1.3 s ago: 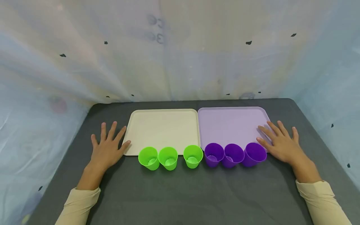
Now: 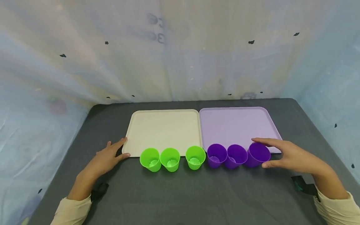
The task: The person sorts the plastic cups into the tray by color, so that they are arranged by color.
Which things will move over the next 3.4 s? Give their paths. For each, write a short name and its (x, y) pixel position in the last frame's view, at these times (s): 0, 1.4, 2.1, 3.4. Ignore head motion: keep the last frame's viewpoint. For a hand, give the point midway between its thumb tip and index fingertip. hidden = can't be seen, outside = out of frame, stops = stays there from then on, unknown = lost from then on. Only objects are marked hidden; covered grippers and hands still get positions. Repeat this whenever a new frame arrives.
purple plastic cup: (258, 154) (258, 147) (255, 140) (214, 117)
right hand: (256, 153) (256, 147) (253, 139) (212, 115)

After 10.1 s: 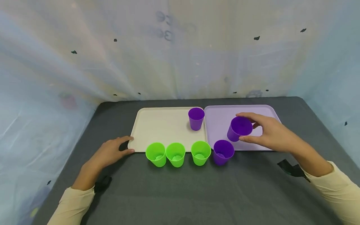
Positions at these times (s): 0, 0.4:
purple plastic cup: (240, 128) (226, 121)
right hand: (237, 128) (223, 117)

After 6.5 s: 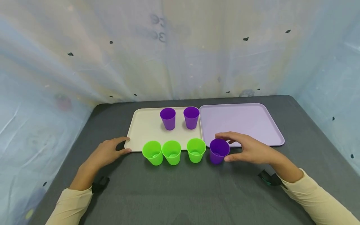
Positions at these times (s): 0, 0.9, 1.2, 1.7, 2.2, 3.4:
purple plastic cup: (219, 151) (219, 151) (220, 150) (223, 147) (224, 134) (191, 120)
right hand: (218, 148) (215, 150) (216, 150) (219, 146) (220, 134) (188, 119)

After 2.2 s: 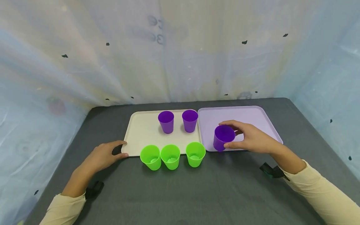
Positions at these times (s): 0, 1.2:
purple plastic cup: (223, 137) (191, 123)
right hand: (220, 137) (187, 122)

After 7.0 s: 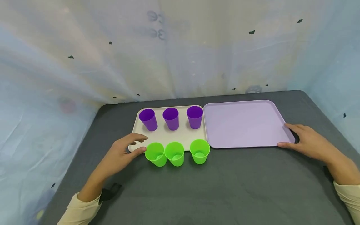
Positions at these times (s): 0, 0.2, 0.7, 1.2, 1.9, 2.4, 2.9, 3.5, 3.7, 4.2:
green plastic cup: (156, 154) (156, 154) (156, 154) (153, 154) (148, 147) (144, 144) (141, 140) (155, 127) (161, 123) (181, 115)
left hand: (143, 145) (148, 151) (154, 153) (152, 154) (146, 148) (143, 144) (140, 140) (154, 126) (160, 122) (179, 114)

